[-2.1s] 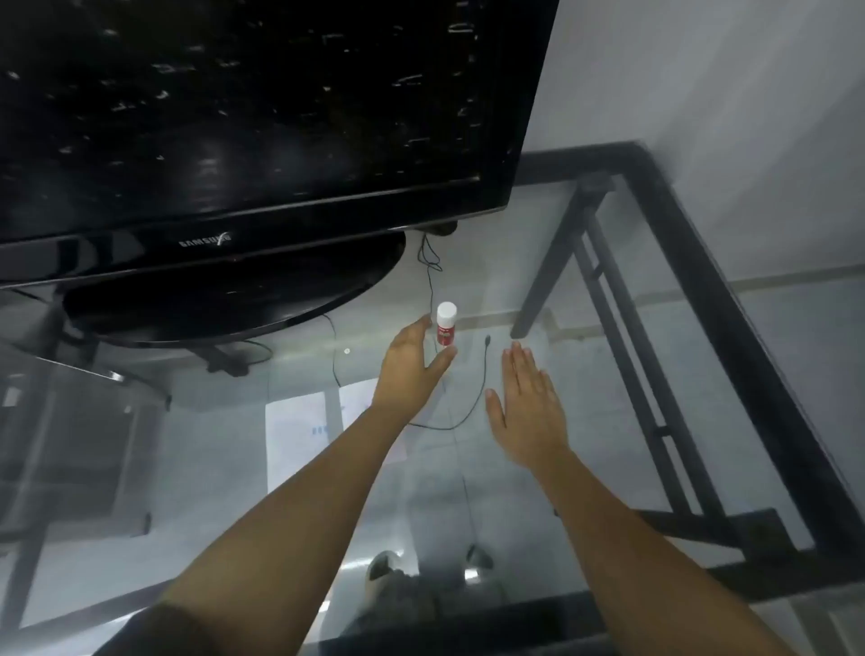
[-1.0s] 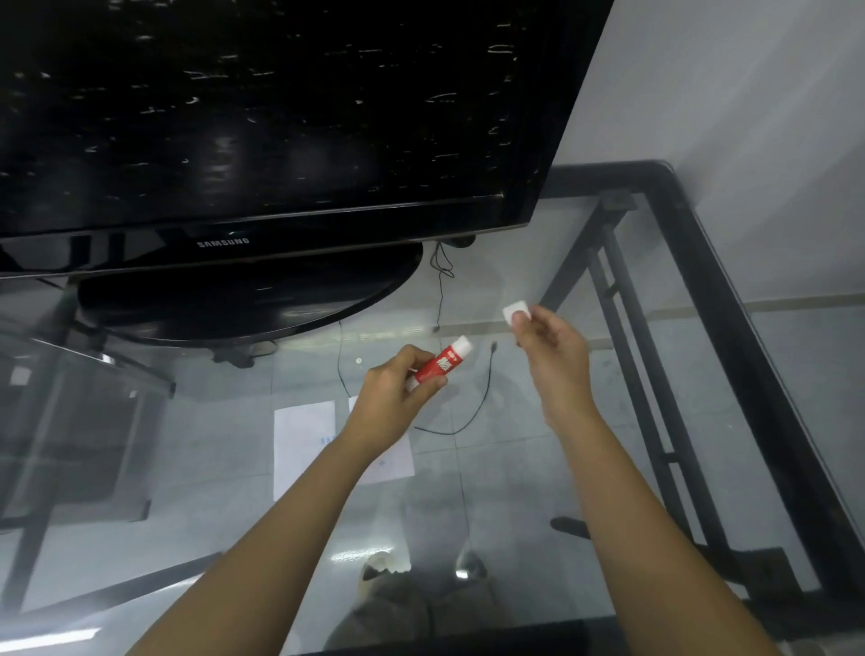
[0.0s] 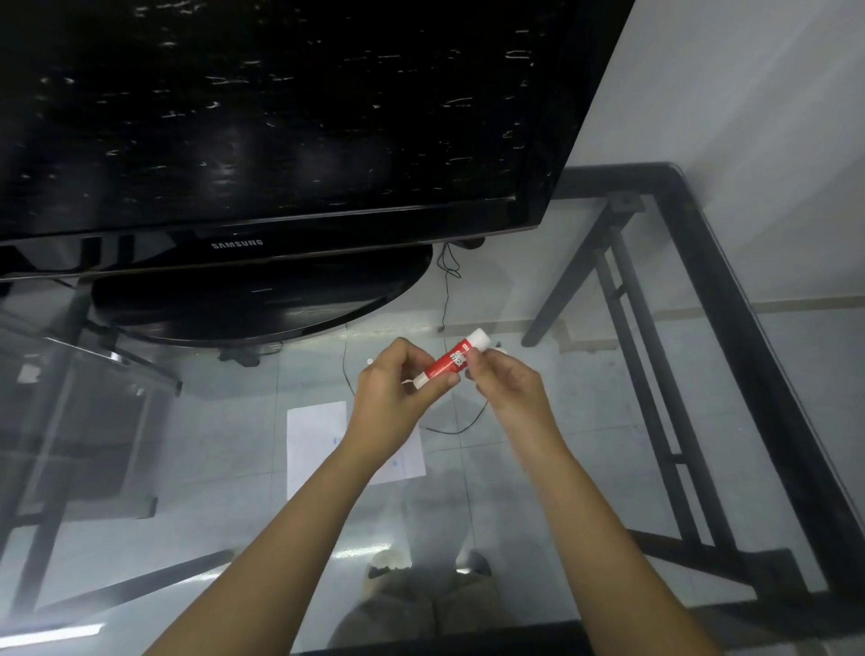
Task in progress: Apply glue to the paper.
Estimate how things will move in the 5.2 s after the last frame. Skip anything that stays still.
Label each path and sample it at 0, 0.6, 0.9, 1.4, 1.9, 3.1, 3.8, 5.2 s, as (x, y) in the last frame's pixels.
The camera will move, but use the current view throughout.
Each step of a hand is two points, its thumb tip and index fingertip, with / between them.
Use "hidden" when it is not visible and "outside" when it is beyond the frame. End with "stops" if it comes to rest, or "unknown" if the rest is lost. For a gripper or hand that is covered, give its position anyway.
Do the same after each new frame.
red and white glue stick: (450, 361) (454, 359) (456, 369) (454, 361) (457, 363) (377, 374) (356, 436) (386, 470)
white paper with printed lines on one side: (400, 453) (400, 453) (400, 453) (400, 453) (400, 453) (400, 453) (415, 474) (419, 466)
left hand: (458, 373)/(435, 369) (429, 384)/(419, 382) (415, 366)/(431, 379) (413, 365)/(428, 371) (422, 374)/(427, 378) (347, 395)/(354, 376) (323, 428)/(338, 428) (397, 486)/(388, 463)
right hand: (464, 351)/(456, 355) (463, 344)/(453, 354) (467, 353)/(456, 359) (469, 347)/(458, 352) (466, 351)/(455, 362) (408, 430)/(420, 380) (434, 497)/(432, 451) (435, 497)/(436, 443)

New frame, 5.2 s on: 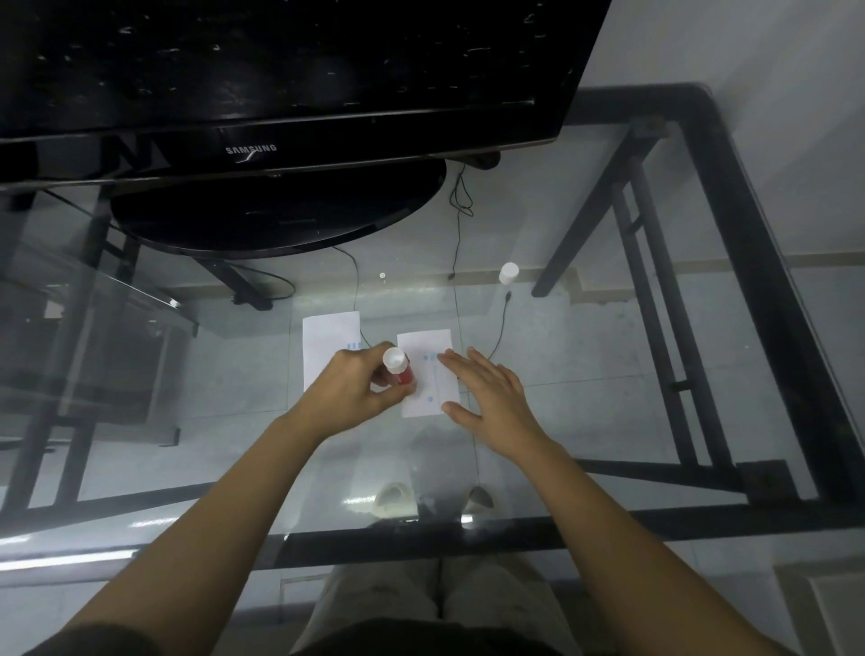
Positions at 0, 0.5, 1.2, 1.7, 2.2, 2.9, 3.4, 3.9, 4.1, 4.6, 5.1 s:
red and white glue stick: (399, 368) (393, 343) (415, 349) (415, 318) (412, 301) (423, 318) (439, 308) (428, 295) (418, 329) (411, 362) (430, 375)
left hand: (409, 382)/(400, 363) (405, 360)/(394, 344) (422, 365)/(414, 345) (424, 340)/(414, 318) (428, 327)/(416, 307) (434, 337)/(423, 320) (447, 326)/(436, 307) (445, 311)/(431, 292) (435, 347)/(423, 328) (420, 377)/(409, 360) (441, 394)/(431, 373)
right hand: (444, 399)/(446, 351) (442, 400)/(452, 346) (441, 401)/(453, 347) (440, 400)/(453, 345) (439, 400)/(459, 338) (442, 397)/(479, 324) (442, 401)/(490, 330) (442, 401)/(483, 331) (443, 399)/(456, 339) (456, 405)/(454, 351) (454, 407)/(452, 349)

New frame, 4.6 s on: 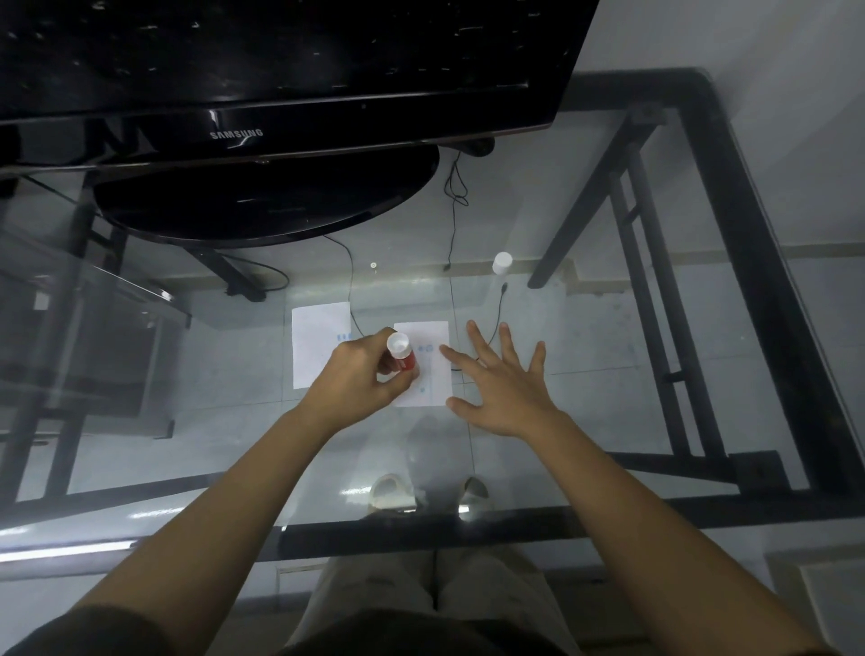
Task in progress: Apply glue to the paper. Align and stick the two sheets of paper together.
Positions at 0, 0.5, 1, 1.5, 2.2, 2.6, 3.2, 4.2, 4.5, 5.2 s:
red and white glue stick: (401, 353) (420, 366) (431, 358) (426, 323) (395, 284) (365, 345) (456, 233) (470, 245) stops
white paper with printed lines on one side: (423, 364) (423, 364) (423, 364) (423, 364) (423, 364) (423, 364) (423, 364) (423, 364) (430, 358) (485, 343)
white paper with small blue marks: (322, 344) (322, 344) (322, 344) (322, 344) (322, 344) (322, 344) (322, 344) (318, 340) (331, 341) (401, 341)
left hand: (411, 368)/(399, 350) (431, 386)/(421, 364) (438, 371)/(428, 352) (436, 339)/(427, 320) (415, 297)/(398, 287) (367, 345)/(356, 345) (462, 264)/(453, 236) (334, 368)/(329, 338) (343, 378)/(331, 350) (397, 368)/(388, 338)
right hand: (447, 396)/(446, 341) (446, 398)/(444, 340) (447, 397)/(452, 331) (446, 397)/(460, 326) (449, 397)/(458, 327) (446, 400)/(442, 332) (489, 335)/(523, 291) (426, 382)/(462, 338) (431, 384)/(457, 334) (486, 370)/(517, 314)

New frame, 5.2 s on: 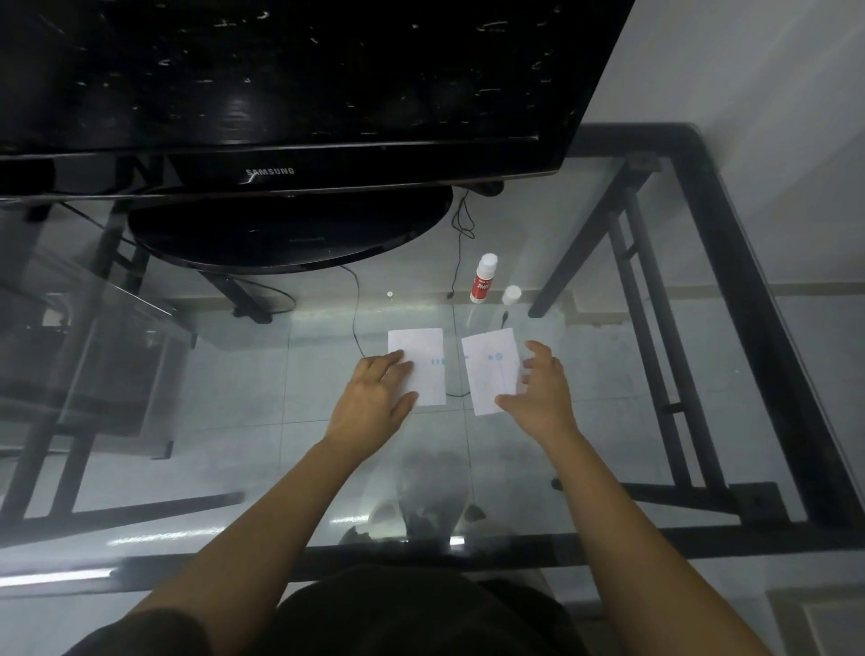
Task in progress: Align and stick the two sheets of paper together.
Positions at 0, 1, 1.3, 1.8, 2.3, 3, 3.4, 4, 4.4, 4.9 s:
white paper with printed lines on one side: (493, 371) (443, 364) (446, 392) (439, 377) (440, 375) (431, 378) stops
white paper with small blue marks: (416, 367) (426, 347) (430, 341) hidden hidden hidden hidden hidden hidden hidden
left hand: (411, 393)/(403, 363) (420, 339)/(420, 348) (418, 361)/(418, 368) (411, 348)/(404, 348) (412, 345)/(403, 351) (413, 344)/(400, 354) (408, 346)/(406, 334) (396, 441)/(420, 405) (419, 376)/(409, 339) (419, 380)/(408, 341)
right hand: (496, 396)/(526, 344) (428, 406)/(445, 361) (460, 353)/(465, 351) (453, 341)/(460, 341) (456, 339)/(460, 342) (447, 364)/(448, 344) (439, 385)/(441, 341) (439, 386)/(443, 338) (438, 387)/(444, 338) (437, 420)/(439, 375)

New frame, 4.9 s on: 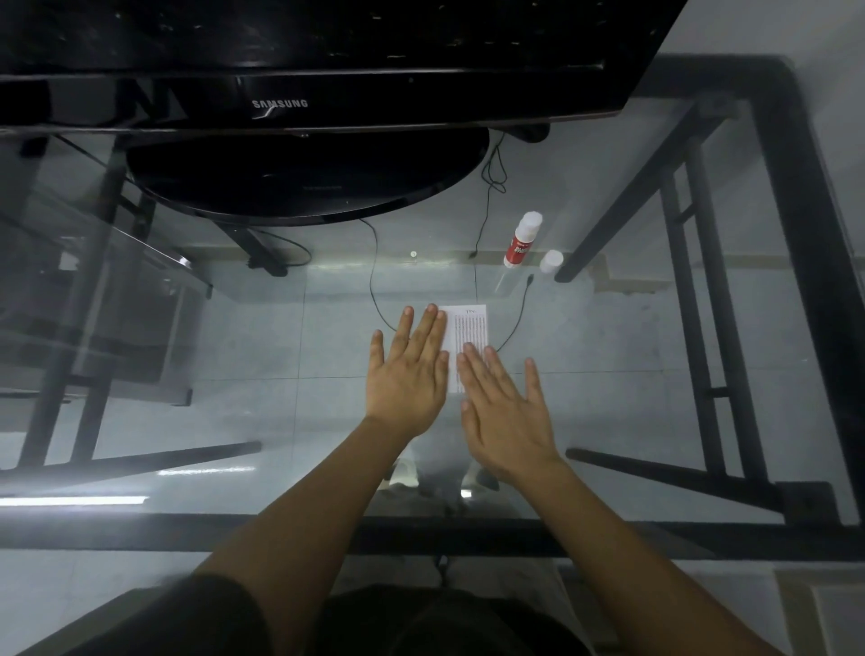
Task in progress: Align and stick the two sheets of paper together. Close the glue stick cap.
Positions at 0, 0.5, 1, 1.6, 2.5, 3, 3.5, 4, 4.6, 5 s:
left hand: (443, 353)/(433, 309) (444, 352)/(434, 308) (443, 352)/(434, 310) (447, 352)/(430, 308) (425, 423)/(453, 379) (443, 350)/(427, 305) (439, 350)/(425, 307) (440, 349)/(424, 306) (493, 270)/(482, 243) (530, 254)/(516, 240)
right hand: (462, 398)/(466, 349) (482, 364)/(491, 319) (480, 347)/(486, 299) (472, 356)/(483, 309) (474, 357)/(480, 311) (470, 357)/(483, 309) (461, 357)/(470, 312) (477, 352)/(500, 310) (540, 341)/(564, 303) (541, 341)/(564, 303)

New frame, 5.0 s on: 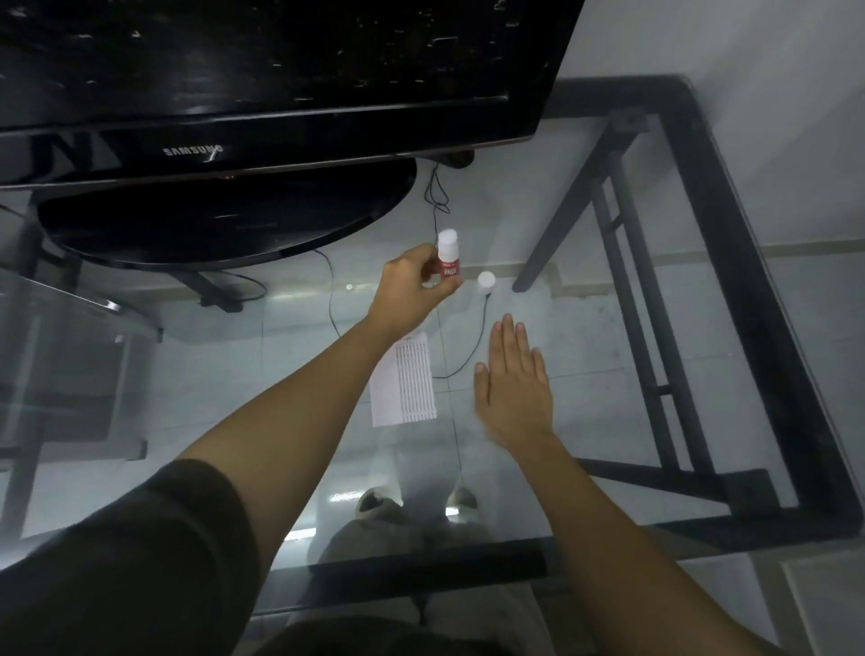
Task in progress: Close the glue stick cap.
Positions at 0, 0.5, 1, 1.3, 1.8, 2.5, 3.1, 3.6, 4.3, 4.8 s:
red and white glue stick: (449, 258) (416, 268) (429, 270) (421, 264) (412, 254) (412, 257) (399, 264) (391, 250) (376, 253) (376, 259)
white glue stick cap: (485, 281) (485, 281) (485, 281) (485, 281) (485, 281) (485, 281) (485, 281) (485, 281) (473, 280) (443, 229)
left hand: (461, 278)/(447, 265) (423, 294)/(413, 281) (420, 310)/(394, 295) (385, 273)/(394, 278) (383, 271)/(386, 284) (388, 270)/(392, 287) (354, 251)/(389, 297) (382, 293)/(358, 277) (359, 293)/(340, 276) (360, 291)/(345, 269)
right hand: (482, 362)/(501, 321) (466, 283)/(458, 284) (435, 248)/(432, 264) (433, 237)/(426, 254) (427, 236)/(418, 242) (432, 238)/(420, 244) (420, 237)/(411, 244) (508, 234)/(503, 219) (472, 270)/(473, 250) (444, 229)/(440, 208)

